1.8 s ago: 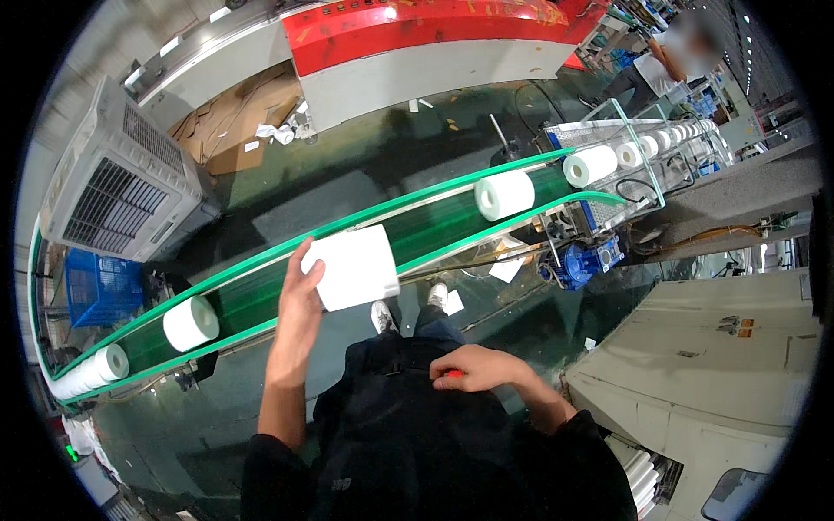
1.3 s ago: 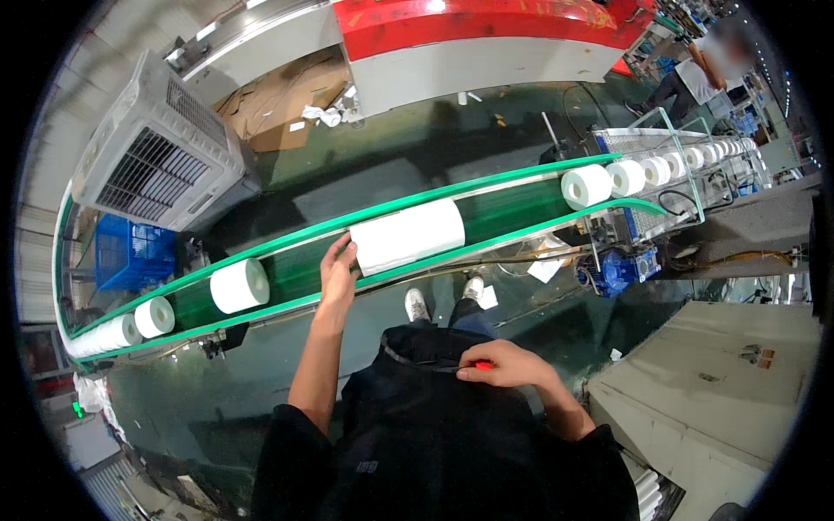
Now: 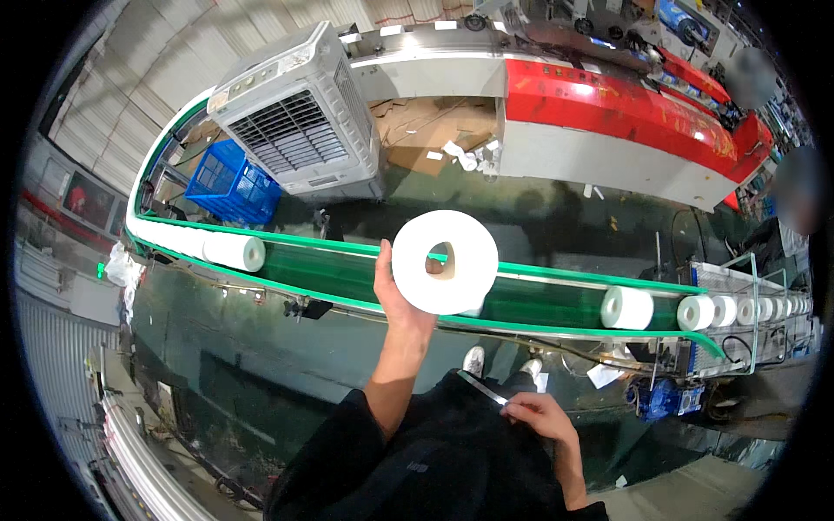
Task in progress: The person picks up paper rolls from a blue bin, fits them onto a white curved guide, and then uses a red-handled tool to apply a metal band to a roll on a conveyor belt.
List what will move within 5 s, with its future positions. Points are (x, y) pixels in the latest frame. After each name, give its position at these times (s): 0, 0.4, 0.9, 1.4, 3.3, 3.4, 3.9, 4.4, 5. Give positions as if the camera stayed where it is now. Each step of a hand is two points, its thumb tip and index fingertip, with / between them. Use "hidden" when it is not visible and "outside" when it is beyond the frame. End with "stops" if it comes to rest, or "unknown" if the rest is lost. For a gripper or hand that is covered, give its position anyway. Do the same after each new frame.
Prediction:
red tape measure with metal blade: (508, 405) (536, 386) (554, 365) (513, 299) (564, 318) (546, 354) (561, 329) (560, 341) (569, 345)
white paper roll: (444, 262) (476, 256) (526, 284) (518, 307) (487, 333) (488, 334) (521, 300) stops
left hand: (377, 246)/(412, 236) (414, 230)/(451, 230) (496, 276)/(500, 243) (549, 380)/(483, 260) (503, 389)/(461, 285) (502, 398)/(469, 284) (520, 372)/(500, 268) (521, 388)/(478, 250) (475, 342)/(433, 235)
right hand: (509, 409)/(503, 411) (537, 389)/(526, 392) (588, 342)/(547, 322) (571, 292)/(504, 260) (542, 318)/(542, 275) (537, 337)/(513, 289) (538, 328)/(550, 272) (551, 332)/(536, 276) (550, 339)/(553, 280)

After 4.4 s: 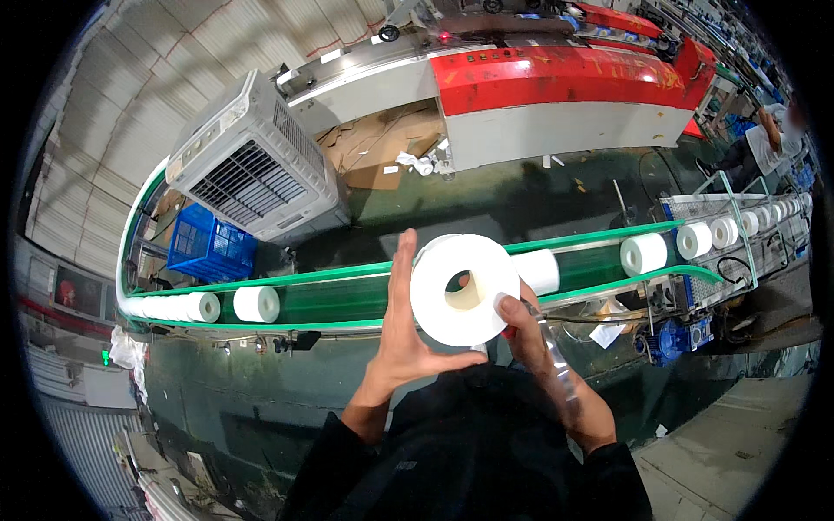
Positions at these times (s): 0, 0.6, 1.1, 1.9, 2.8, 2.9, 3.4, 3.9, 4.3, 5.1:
red tape measure with metal blade: (521, 310) (531, 311) (519, 300) (506, 307) (500, 303) (499, 303) (494, 345) (530, 319) (534, 345) (526, 365)
white paper roll: (464, 289) (471, 283) (431, 315) (440, 319) (437, 315) (443, 313) (429, 311) (477, 290) (413, 288) (261, 301)
left hand: (486, 364)/(407, 243) (433, 330)/(371, 241) (457, 354)/(382, 288) (458, 356)/(398, 321) (454, 352)/(402, 322) unknown
right hand: (501, 302)/(485, 254) (501, 309)/(503, 254) (485, 308)/(477, 254) (474, 320)/(464, 277) (473, 318)/(461, 276) (472, 318)/(460, 276) (491, 303)/(471, 313) (502, 296)/(497, 299) (507, 333)/(501, 335) (499, 353)/(501, 365)

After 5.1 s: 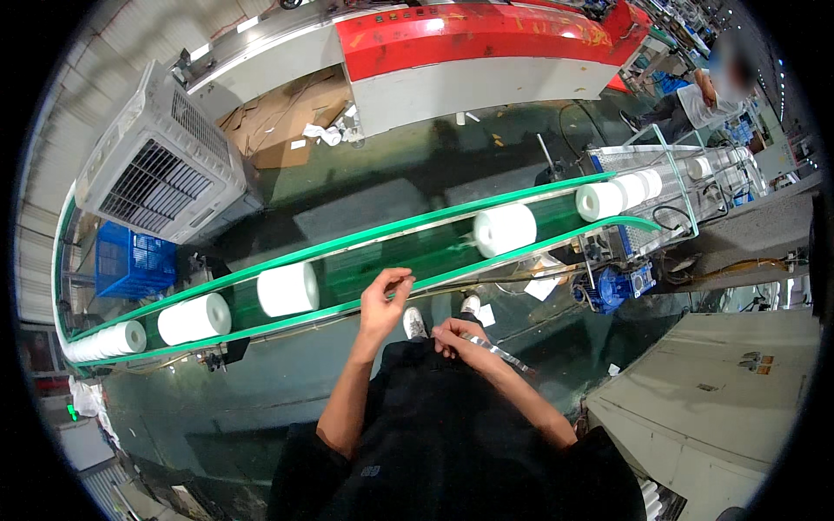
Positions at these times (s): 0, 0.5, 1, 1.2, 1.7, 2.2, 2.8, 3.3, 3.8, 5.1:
red tape measure with metal blade: (467, 339) (466, 336) (463, 335) (465, 338) (465, 338) (452, 349) (398, 299) (388, 300) (439, 285) (475, 330)
white paper roll: (504, 229) (366, 267) (331, 285) (329, 281) (324, 286) (367, 314) (390, 353) (380, 360) (386, 402) (364, 281)
left hand: (407, 281)/(405, 270) (339, 263)/(337, 256) (290, 276)/(309, 264) (288, 271)/(308, 261) (292, 277)/(308, 265) (321, 309)/(324, 280) (450, 364)/(326, 302) (440, 354)/(322, 303) (411, 349)/(317, 315) (319, 267)/(329, 267)
right hand: (436, 331)/(440, 342) (441, 329)/(439, 339) (440, 330)/(438, 341) (442, 329)/(440, 341) (441, 332)/(438, 342) (474, 310)/(418, 316) (459, 270)/(365, 264) (437, 260)/(356, 272) (396, 296)/(390, 261) (420, 289)/(414, 290)

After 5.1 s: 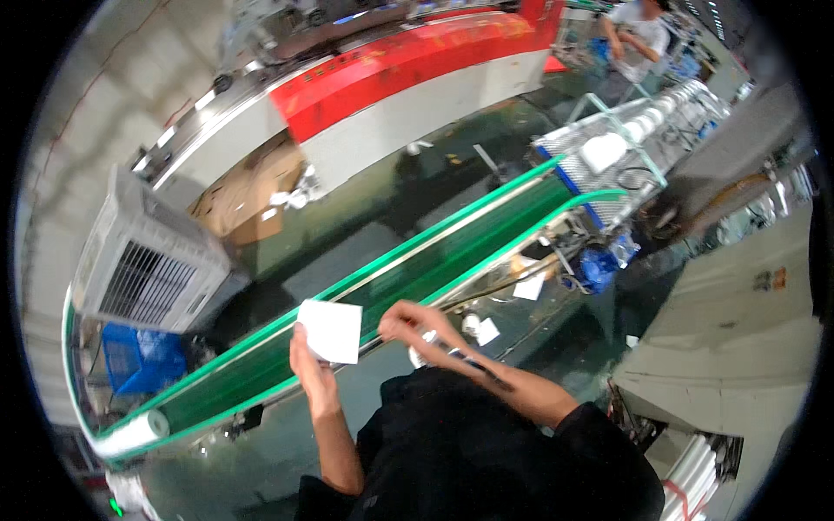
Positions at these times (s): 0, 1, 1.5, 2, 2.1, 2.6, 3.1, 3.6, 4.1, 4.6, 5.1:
red tape measure with metal blade: (450, 350) (542, 241) (505, 251) (462, 324) (462, 335) (477, 357) (465, 368) (470, 373) (440, 362) (434, 346) (400, 346)
white paper roll: (330, 331) (132, 417) (132, 417) (132, 417) (132, 417) hidden hidden hidden hidden hidden hidden
white paper roll: (599, 154) (599, 154) (599, 154) (329, 307) (320, 323) (233, 378) (233, 378) (233, 378) hidden hidden hidden
white paper roll: hidden hidden hidden hidden hidden (551, 191) (551, 191) (359, 305) (320, 330) (379, 332) (332, 346)
left hand: (301, 326)/(312, 324) (315, 328)/(309, 321) (431, 270)/(410, 272) (353, 334)/(338, 281) (337, 344)/(334, 297) (326, 359)/(313, 333) (408, 337)/(403, 321) (332, 306)/(326, 303) (308, 331)/(310, 314) (328, 324)/(361, 306) (269, 347)/(302, 313)
right hand: (387, 326)/(385, 328) (527, 232)/(543, 223) (482, 232)/(491, 235) (431, 315)/(428, 314) (428, 326)/(426, 325) (444, 348)/(443, 348) (437, 366)/(437, 363) (438, 367)/(437, 363) (414, 368)/(414, 330) (394, 388)/(406, 291) (373, 358)/(355, 300)

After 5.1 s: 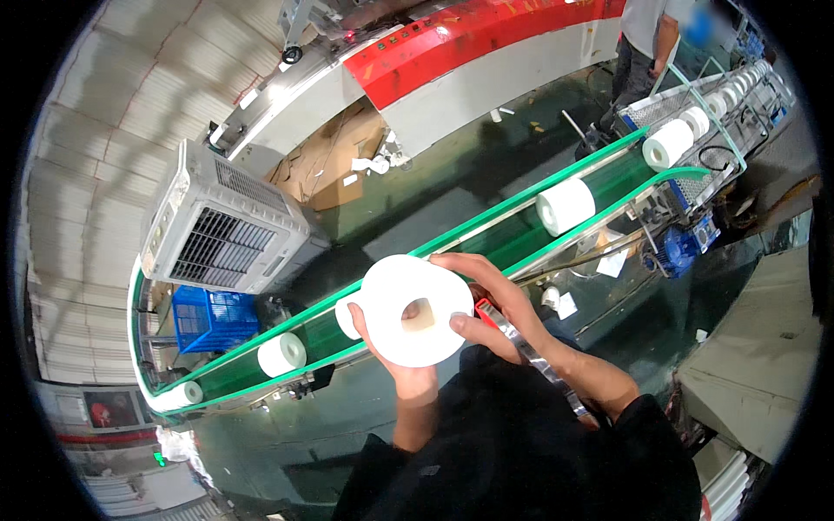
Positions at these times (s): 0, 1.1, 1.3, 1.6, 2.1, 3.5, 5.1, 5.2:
white paper roll: (416, 310) (408, 317) (409, 317) (411, 315) (417, 315) (447, 272) hidden hidden
left hand: (348, 311)/(384, 276) (337, 326)/(371, 276) (338, 323)/(373, 275) (363, 331)/(360, 287) (430, 338)/(349, 307) (419, 313)/(416, 300) (498, 347)/(500, 343) (498, 348)/(499, 344)
right hand: (458, 323)/(443, 262) (447, 318)/(431, 270) (449, 317)/(432, 268) (447, 315)/(433, 271) (453, 296)/(440, 269) (600, 357)/(603, 365) (483, 344)/(496, 325) (483, 344)/(497, 324)

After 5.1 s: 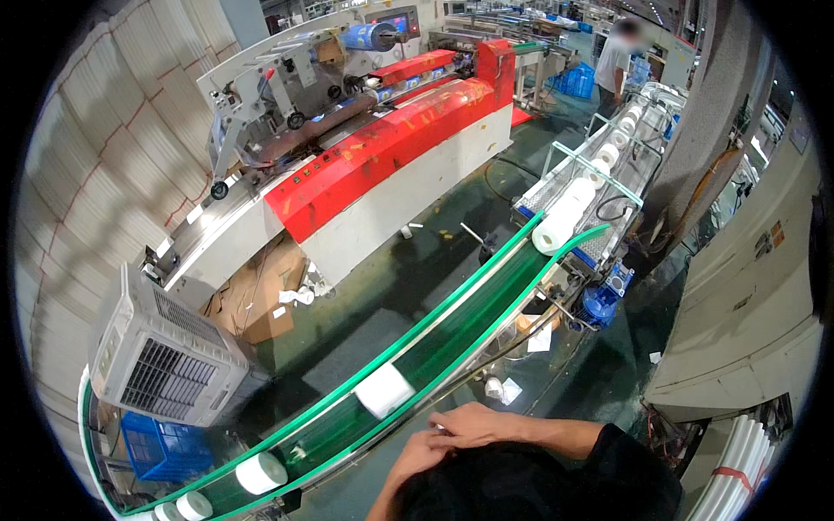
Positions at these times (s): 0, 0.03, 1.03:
left hand: (449, 444)/(450, 440) (449, 445)/(449, 441) (446, 421)/(452, 423)
right hand: (431, 444)/(440, 425) (432, 444)/(441, 425) (463, 404)/(461, 391)

